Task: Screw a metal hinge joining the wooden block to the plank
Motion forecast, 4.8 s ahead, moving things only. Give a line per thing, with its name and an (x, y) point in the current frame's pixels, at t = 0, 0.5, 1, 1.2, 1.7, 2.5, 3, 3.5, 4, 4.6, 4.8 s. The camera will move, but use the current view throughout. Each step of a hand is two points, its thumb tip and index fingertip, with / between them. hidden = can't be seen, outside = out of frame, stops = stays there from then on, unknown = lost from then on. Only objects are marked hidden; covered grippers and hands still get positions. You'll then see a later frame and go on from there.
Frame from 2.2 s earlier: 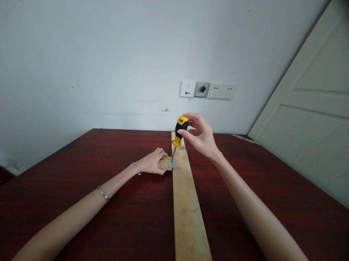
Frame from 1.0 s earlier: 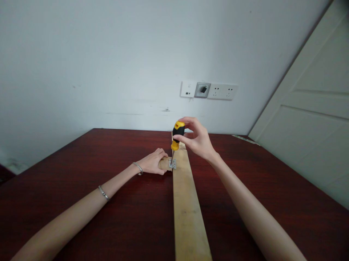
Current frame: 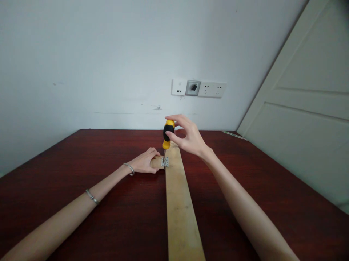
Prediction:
right hand: (168, 134)/(164, 120) (168, 135)/(161, 121) (167, 137)/(159, 124) (167, 137)/(159, 123) (161, 144)/(160, 129) (166, 139)/(158, 122) (168, 139)/(159, 125) (165, 139)/(162, 125) (163, 142)/(162, 124) (162, 143)/(168, 129) (162, 143)/(169, 129)

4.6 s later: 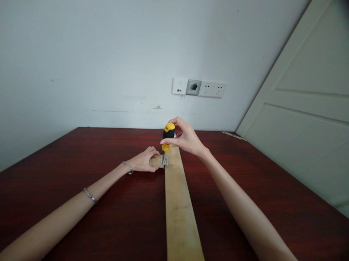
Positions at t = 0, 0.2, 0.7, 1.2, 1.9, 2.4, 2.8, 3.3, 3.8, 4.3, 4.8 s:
yellow and black screwdriver: (167, 142) (167, 142) (168, 141) (168, 140) (186, 138) (190, 150) (187, 153) (188, 152) (191, 149) (192, 147) (195, 143)
long wooden plank: (177, 187) (177, 187) (177, 187) (177, 187) (177, 187) (177, 187) (176, 184) (175, 184) (176, 182) (176, 178) (176, 179)
left hand: (156, 169)/(161, 157) (156, 169)/(161, 157) (156, 169)/(160, 157) (156, 169)/(161, 158) (157, 171)/(161, 155) (161, 142)/(159, 141) (169, 142)/(167, 147) (170, 143)/(168, 146) (169, 141)/(171, 142) (168, 137)/(170, 134) (168, 137)/(169, 132)
right hand: (161, 142)/(168, 128) (162, 141)/(168, 128) (162, 140)/(169, 127) (163, 139)/(167, 124) (186, 117)/(183, 120) (184, 135)/(183, 139) (184, 136)/(181, 139) (186, 134)/(184, 136) (190, 129)/(187, 131) (192, 126)/(190, 128) (199, 122)/(194, 124)

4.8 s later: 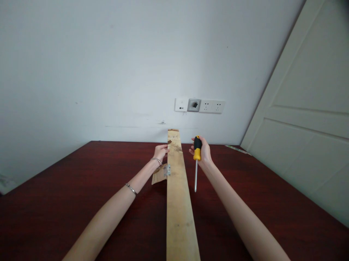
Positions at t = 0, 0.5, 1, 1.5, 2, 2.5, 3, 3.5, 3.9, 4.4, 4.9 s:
yellow and black screwdriver: (197, 157) (194, 146) (182, 137) (173, 142) (172, 142) (172, 143) (171, 143) (171, 143) (171, 144) stops
right hand: (200, 137)/(195, 139) (195, 130)/(195, 128) (183, 132)/(190, 117) (173, 139)/(179, 121) (171, 141)/(176, 122) (171, 141)/(176, 123) (171, 141)/(175, 123) (170, 141)/(175, 124) (172, 141)/(175, 124) (175, 142)/(173, 126) (176, 145)/(174, 130)

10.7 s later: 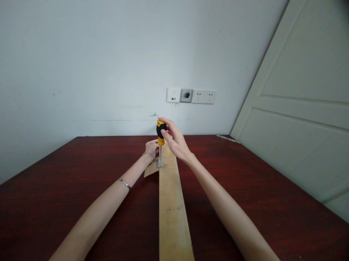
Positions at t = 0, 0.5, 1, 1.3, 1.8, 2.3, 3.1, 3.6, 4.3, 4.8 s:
right hand: (163, 131)/(158, 120) (162, 131)/(158, 119) (162, 133)/(157, 122) (160, 134)/(157, 121) (161, 133)/(156, 121) (160, 134)/(157, 122) (160, 135)/(158, 120) (159, 136)/(158, 122) stops

